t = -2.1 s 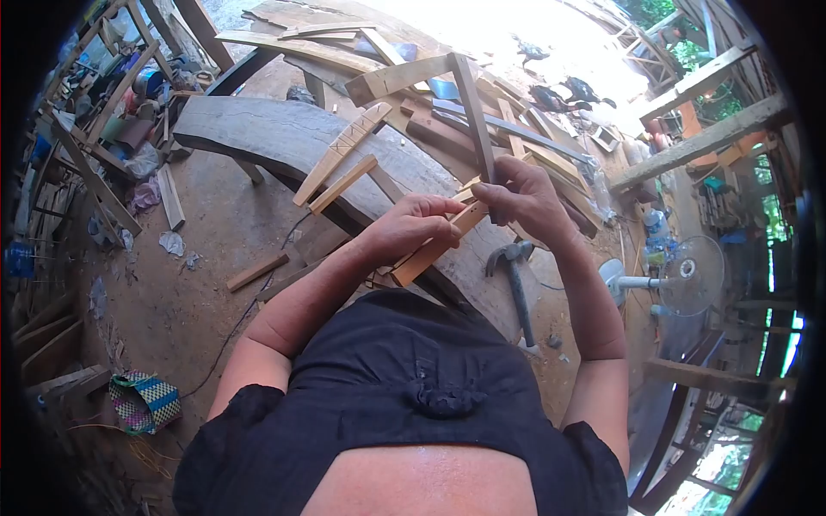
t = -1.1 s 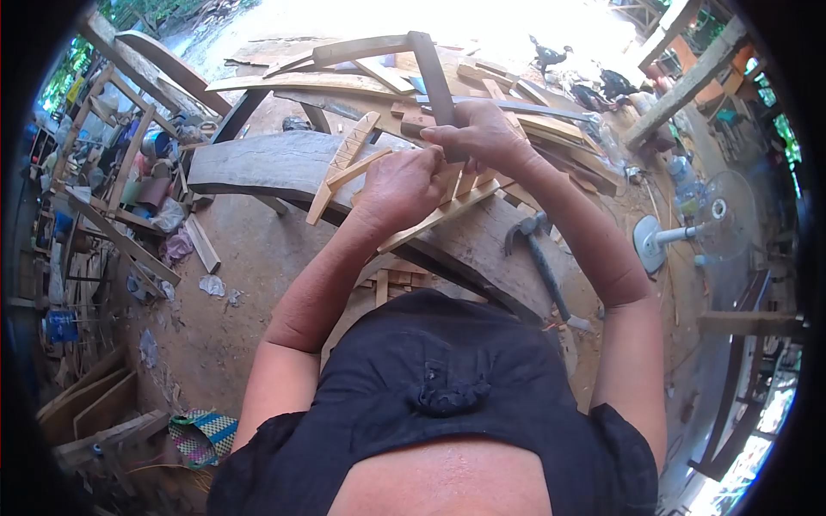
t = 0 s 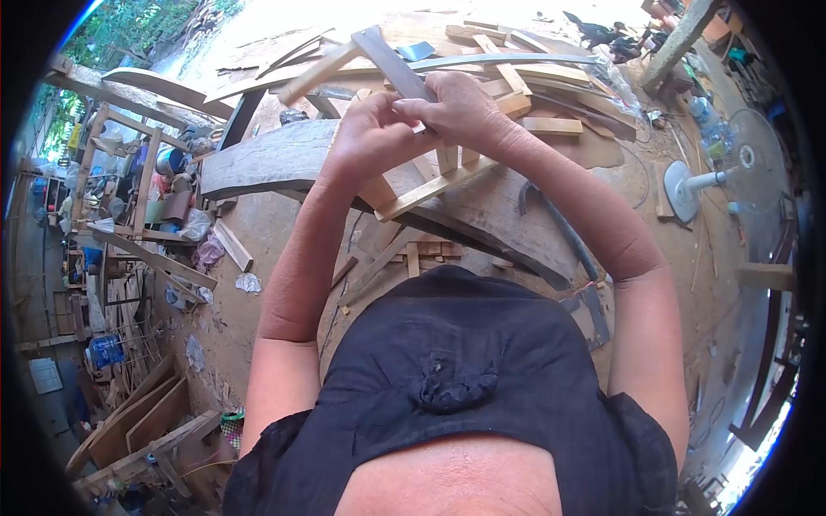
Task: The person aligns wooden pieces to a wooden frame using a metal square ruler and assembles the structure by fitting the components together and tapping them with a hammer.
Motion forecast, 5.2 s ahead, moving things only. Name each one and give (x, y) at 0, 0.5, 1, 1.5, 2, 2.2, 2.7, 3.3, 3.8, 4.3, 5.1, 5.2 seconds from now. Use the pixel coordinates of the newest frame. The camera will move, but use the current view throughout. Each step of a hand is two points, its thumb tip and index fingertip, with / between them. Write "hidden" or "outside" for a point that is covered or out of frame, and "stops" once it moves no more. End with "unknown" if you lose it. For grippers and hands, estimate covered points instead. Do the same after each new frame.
small slatted wooden chair frame: (432, 165) (426, 158) (425, 156) (433, 149) (432, 158) (435, 156) (435, 151) (435, 149) (437, 147) (457, 142) (437, 147) (436, 146)
L-shaped piece with dark slat and light leg: (403, 77) (386, 77) (379, 88) (372, 76) (393, 84) (402, 80) (395, 73) (393, 73) (391, 79) (399, 81) (387, 85) (388, 82)
claw hammer: (563, 230) (563, 230) (563, 230) (563, 230) (563, 230) (563, 230) (563, 230) (563, 230) (563, 230) (553, 204) (590, 175) (596, 147)
left hand: (426, 127)/(419, 111) (402, 84)/(409, 93) (390, 92)/(397, 95) (379, 77)/(385, 82) (402, 91)/(408, 94) (410, 86)/(415, 89) (403, 79)/(409, 84) (417, 88)/(411, 84) (416, 88)/(408, 83) (421, 93)/(415, 89) (411, 91)/(404, 90) (410, 92)/(402, 88)
right hand: (397, 111)/(427, 112) (412, 95)/(419, 109) (440, 108)/(439, 114) (443, 113)/(434, 113) (463, 124)/(447, 111) (461, 112)/(443, 107) (440, 111)/(438, 115) (447, 108)/(443, 114) (468, 110)/(457, 110) (552, 212)/(562, 199) (583, 166)/(580, 169) (594, 142)/(583, 137)

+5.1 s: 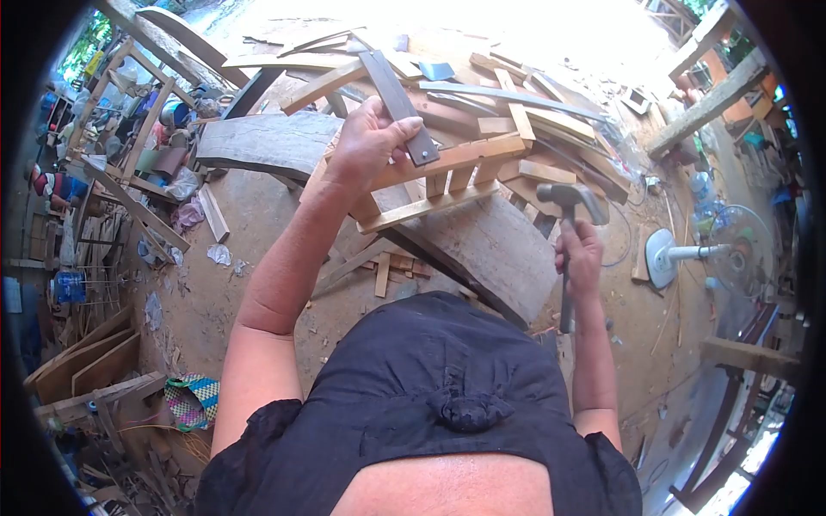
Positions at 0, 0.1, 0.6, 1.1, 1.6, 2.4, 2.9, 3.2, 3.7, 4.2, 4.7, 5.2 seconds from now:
small slatted wooden chair frame: (429, 177) (428, 176) (402, 184) (399, 175) (403, 172) (406, 171) (401, 173) (402, 172) (401, 177) (402, 178) (420, 169) (426, 169)
L-shaped piece with dark slat and light leg: (398, 106) (399, 104) (386, 91) (384, 94) (389, 93) (392, 92) (389, 92) (391, 93) (386, 90) (384, 94) (383, 100) (388, 102)
claw hammer: (569, 232) (580, 210) (477, 157) (478, 127) (476, 105) (484, 102) (485, 117) (486, 107) (471, 147) (486, 138) (535, 256) (523, 266)
left hand: (418, 118)/(412, 114) (417, 119)/(411, 112) (412, 114)/(408, 103) (406, 110)/(398, 101) (409, 110)/(401, 104) (412, 111)/(403, 104) (409, 106)/(403, 102) (411, 107)/(404, 104) (408, 106)/(401, 101) (410, 108)/(401, 105) (399, 109)/(391, 107) (406, 112)/(402, 110)
right hand: (565, 223)/(560, 225) (578, 206)/(569, 199) (466, 169)/(462, 149) (469, 144)/(466, 122) (468, 122)/(460, 97) (470, 121)/(463, 102) (465, 127)/(463, 108) (466, 131)/(461, 115) (459, 146)/(455, 126) (468, 152)/(465, 138) (527, 263)/(535, 253) (531, 248)/(536, 227)

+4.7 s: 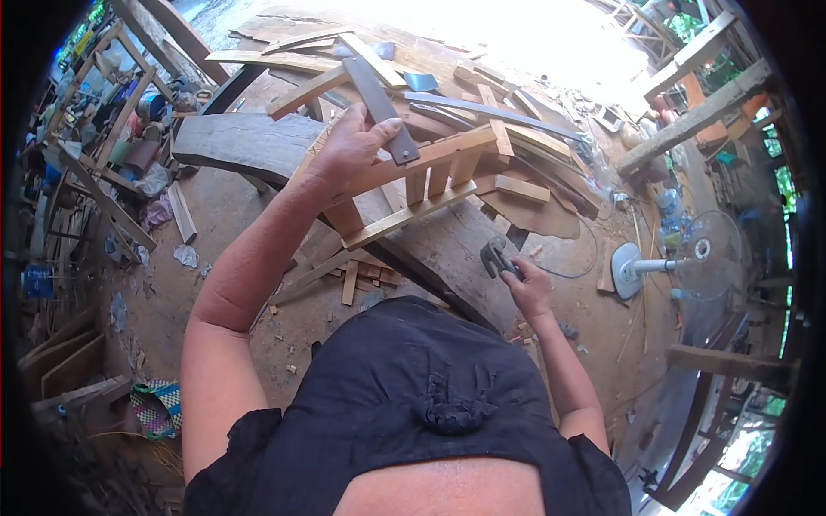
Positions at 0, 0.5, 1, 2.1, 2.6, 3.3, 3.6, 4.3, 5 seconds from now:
small slatted wooden chair frame: (410, 181) (418, 181) (425, 183) (434, 166) (434, 166) (430, 181) (440, 176) (425, 145) (422, 146)
L-shaped piece with dark slat and light leg: (379, 108) (387, 111) (383, 116) (383, 118) (383, 115) (386, 126) (390, 122) (375, 115) (370, 118)
claw hammer: (510, 268) (498, 277) stops
short brown wooden block: hidden hidden (486, 142) (508, 163) stops
left hand: (395, 119)/(386, 116) (404, 123)/(398, 120) (399, 129)/(392, 122) (394, 133)/(387, 124) (395, 127)/(387, 123) (399, 132)/(391, 129) (405, 131)/(394, 128) (393, 133)/(380, 123) (386, 137)/(372, 130)
right hand: (504, 274)/(511, 265) (508, 260)/(514, 241) (529, 189)/(534, 185) (493, 154)/(492, 139) (542, 199)/(543, 177) (540, 206)/(540, 188) (548, 170)/(545, 163) (495, 97)/(503, 84) (501, 87)/(505, 76)

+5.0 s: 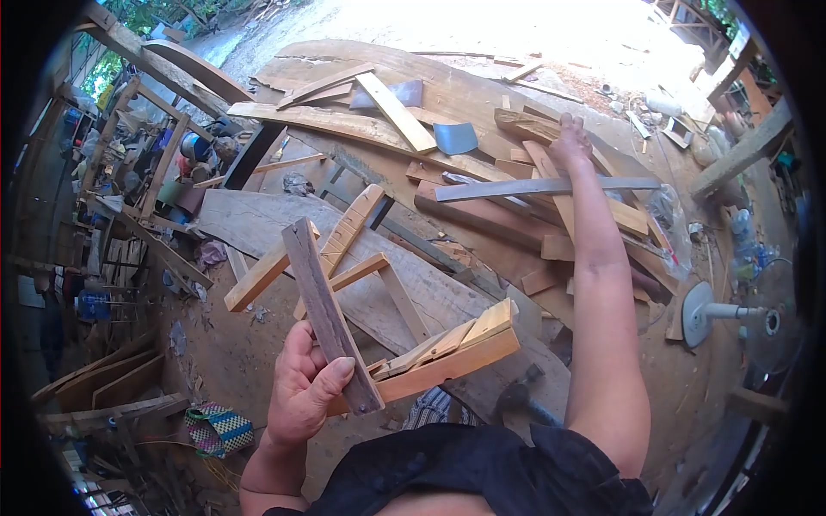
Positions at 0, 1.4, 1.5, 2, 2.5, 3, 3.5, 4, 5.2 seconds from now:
small slatted wooden chair frame: (407, 351) (390, 390) (383, 392) (366, 385) (356, 377) (369, 365) (354, 374) (358, 377) (373, 411)
L-shaped piece with dark slat and light leg: (328, 315) (329, 325) (328, 328) (318, 316) (317, 305) (327, 292) (312, 308) (316, 308) (331, 354)
rough notched wooden block: (529, 126) (424, 406) (416, 399) (401, 395) (404, 396) (425, 394) (388, 400) (402, 393) (415, 389)
left hand: (344, 362)/(340, 322) (352, 341)/(353, 321) (350, 343)/(352, 325) (334, 332)/(341, 319) (334, 324)/(341, 305) (343, 309)/(353, 297) (327, 325)/(338, 312) (336, 327)/(346, 313) (350, 373)/(357, 350)
right hand: (560, 139)/(563, 120) (433, 436)/(438, 411) (419, 433)/(422, 411) (387, 422)/(397, 401) (386, 411)/(406, 387) (408, 407)/(443, 376) (372, 417)/(390, 401) (383, 415)/(406, 395) (395, 415)/(418, 401)

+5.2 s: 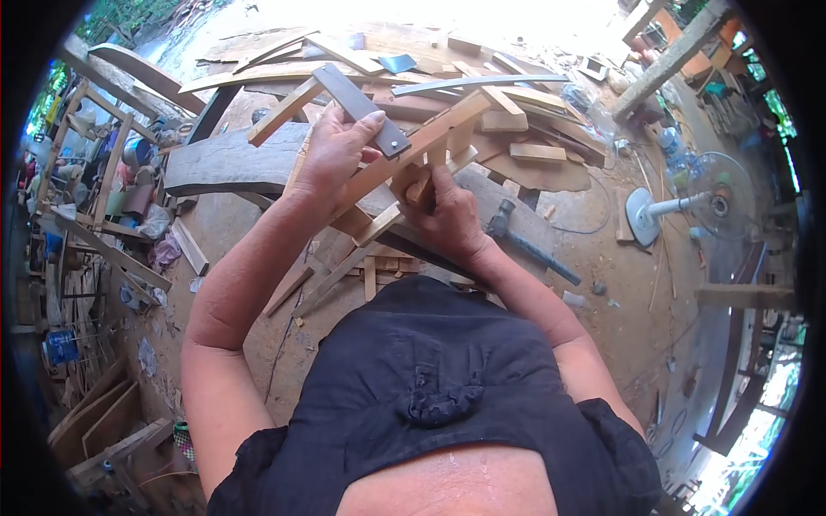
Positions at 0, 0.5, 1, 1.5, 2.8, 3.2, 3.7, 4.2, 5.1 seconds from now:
small slatted wooden chair frame: (394, 170) (403, 162) (419, 144) (425, 130) (426, 132) (420, 139) (421, 141) (418, 139) (417, 126)
L-shaped piece with dark slat and light leg: (361, 110) (349, 111) (355, 110) (363, 112) (353, 120) (352, 125) (349, 126) (345, 125) (344, 115)
rough notched wooden block: (417, 184) (501, 169) (569, 115) (490, 54) (466, 60) stops
short brown wooden block: (503, 121) (503, 121) (503, 121) (503, 121) (503, 121) (503, 121) (503, 121) (503, 121) (527, 139)
left hand: (380, 111)/(378, 112) (365, 115)/(362, 117) (373, 117)/(367, 116) (386, 124)/(368, 121) (368, 129)/(356, 128) (361, 135)/(353, 132) (362, 134)/(354, 126) (356, 134)/(349, 127) (354, 121)/(351, 119)
right hand: (407, 204)/(425, 175) (506, 166)/(526, 155) (598, 106)/(602, 113) (508, 42)/(524, 49) (539, 155)/(534, 136) (538, 154)/(530, 141) (532, 128)/(523, 124) (530, 160)/(526, 149) (542, 148)/(541, 129)

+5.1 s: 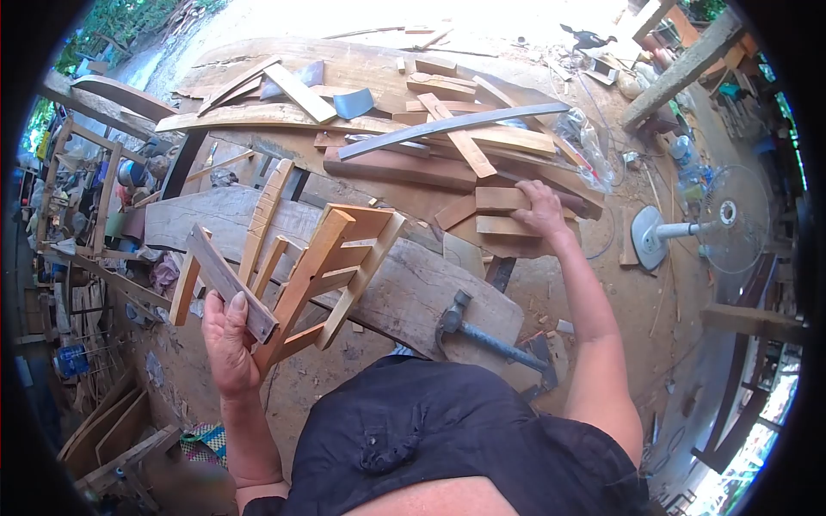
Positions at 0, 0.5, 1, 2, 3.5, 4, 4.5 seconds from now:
small slatted wooden chair frame: (316, 271) (307, 265) (305, 267) (315, 265) (310, 263) (335, 261) (335, 281)
flat light wooden slat: (458, 135) (454, 129) (471, 118) (459, 106) (484, 118) stops
left hand: (237, 294)/(240, 278) (231, 288)/(236, 285) (229, 291)/(232, 289) (243, 300)/(239, 287) (246, 297)/(239, 288) (254, 302)/(243, 283) (257, 310)/(250, 291)
right hand: (519, 212)/(520, 188) (471, 169)/(477, 142) (517, 140)/(511, 128) (461, 115)/(461, 110) (403, 122)/(399, 100) (406, 157)/(408, 148) (478, 459)/(421, 447)

